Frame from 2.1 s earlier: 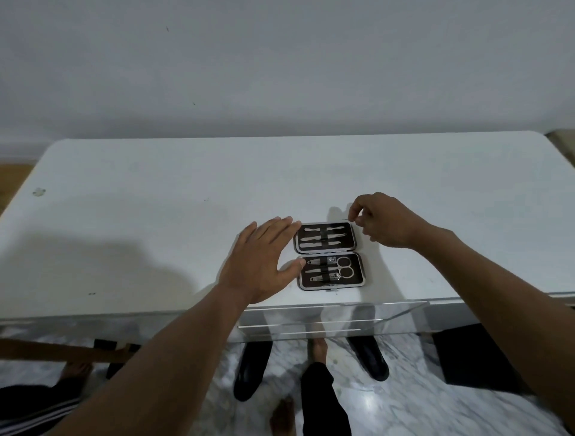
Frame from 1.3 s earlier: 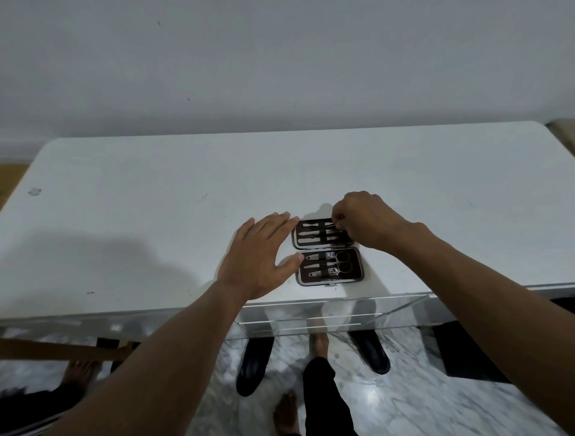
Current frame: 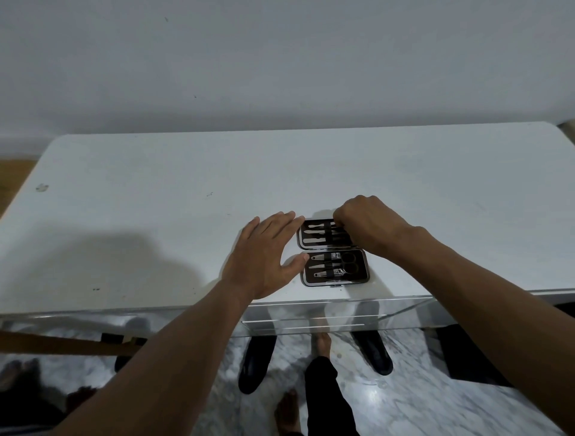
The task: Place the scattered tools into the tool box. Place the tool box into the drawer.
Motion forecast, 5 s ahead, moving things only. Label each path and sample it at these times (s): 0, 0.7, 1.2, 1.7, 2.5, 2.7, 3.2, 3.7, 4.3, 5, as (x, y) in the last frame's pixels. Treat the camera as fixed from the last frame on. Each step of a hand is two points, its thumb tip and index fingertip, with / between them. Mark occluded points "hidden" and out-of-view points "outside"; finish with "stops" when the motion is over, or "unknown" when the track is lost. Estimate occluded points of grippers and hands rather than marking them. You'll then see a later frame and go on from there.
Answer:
brown checkered manicure case: (332, 252) (332, 252) (332, 252) (332, 252) (329, 240) (327, 238) (330, 247) stops
left hand: (304, 251)/(300, 215) (302, 250)/(298, 215) (303, 251)/(299, 214) (306, 252)/(296, 214) (295, 245)/(302, 236) (298, 246)/(302, 226) (297, 243)/(306, 243) (304, 265)/(301, 239) (309, 260)/(301, 250) (312, 320)/(308, 303)
right hand: (358, 218)/(350, 225) (349, 219)/(338, 222) (344, 220)/(331, 221) (360, 238)/(356, 225) (369, 248)/(367, 251) (368, 250)/(359, 239) (354, 237)/(352, 234) (351, 260)/(356, 240) (351, 260)/(356, 256) (371, 326)/(372, 312)

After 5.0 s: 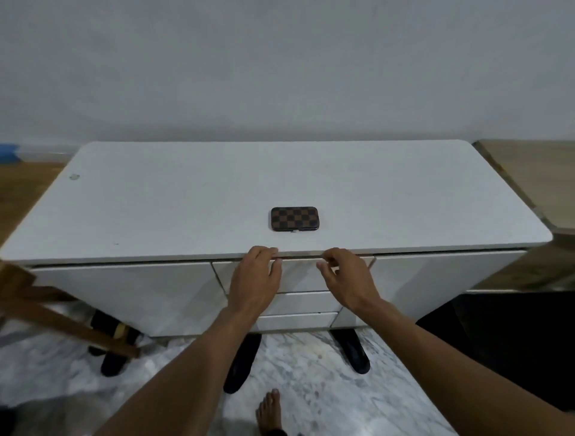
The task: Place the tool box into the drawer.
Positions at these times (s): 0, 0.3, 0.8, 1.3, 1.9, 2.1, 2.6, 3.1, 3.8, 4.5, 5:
brown checkered manicure case: (295, 218) (295, 218) (295, 218) (295, 218) (295, 218) (295, 218) (295, 218) (291, 218) (298, 231) (304, 303) (303, 308)
white drawer: (296, 275) (294, 275) (295, 288) (298, 313) (299, 344) stops
left hand: (278, 259)/(276, 250) (278, 275)/(270, 256) (281, 284)/(267, 264) (283, 341)/(263, 307) (283, 404)/(263, 359) (282, 402)/(263, 358) (262, 294)/(250, 268) (266, 234)/(256, 215) (265, 242)/(255, 223) (263, 263)/(251, 238) (266, 264)/(252, 241)
right hand: (319, 260)/(322, 256) (317, 275)/(319, 253) (311, 279)/(317, 272) (312, 336)/(326, 306) (318, 393)/(335, 356) (317, 393)/(335, 359) (306, 294)/(318, 286) (286, 227)/(294, 203) (291, 244)/(301, 227) (296, 318)/(307, 295) (299, 320)/(304, 295)

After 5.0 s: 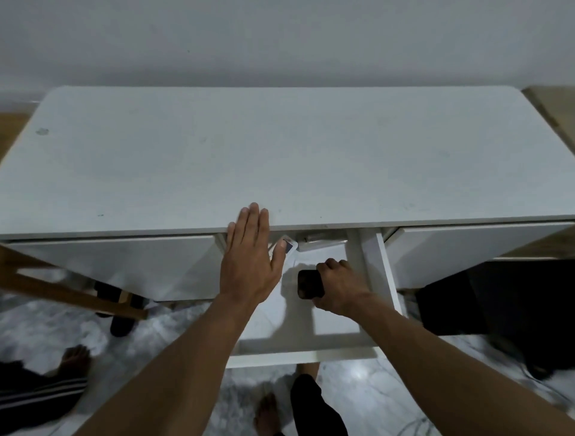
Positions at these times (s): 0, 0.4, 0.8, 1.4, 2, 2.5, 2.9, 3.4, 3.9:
brown checkered manicure case: (318, 284) (312, 275) (308, 276) (313, 280) (313, 280) (313, 280) (313, 280) (313, 280) hidden
white drawer: (313, 324) (313, 324) (313, 324) (313, 324) (313, 324) (317, 320) (315, 301) (312, 269) (310, 255)
left hand: (280, 240)/(262, 212) (277, 244)/(262, 212) (276, 246)/(262, 212) (276, 257)/(266, 237) (291, 399)/(275, 354) (297, 410)/(276, 362) (294, 376)/(275, 332) (289, 313)/(275, 271) (283, 273)/(273, 233)
right hand: (315, 298)/(319, 270) (310, 287)/(313, 262) (307, 287)/(309, 262) (323, 284)/(328, 276) (342, 382)/(351, 343) (345, 402)/(357, 348) (339, 368)/(353, 320) (328, 311)/(345, 265) (324, 270)/(338, 228)

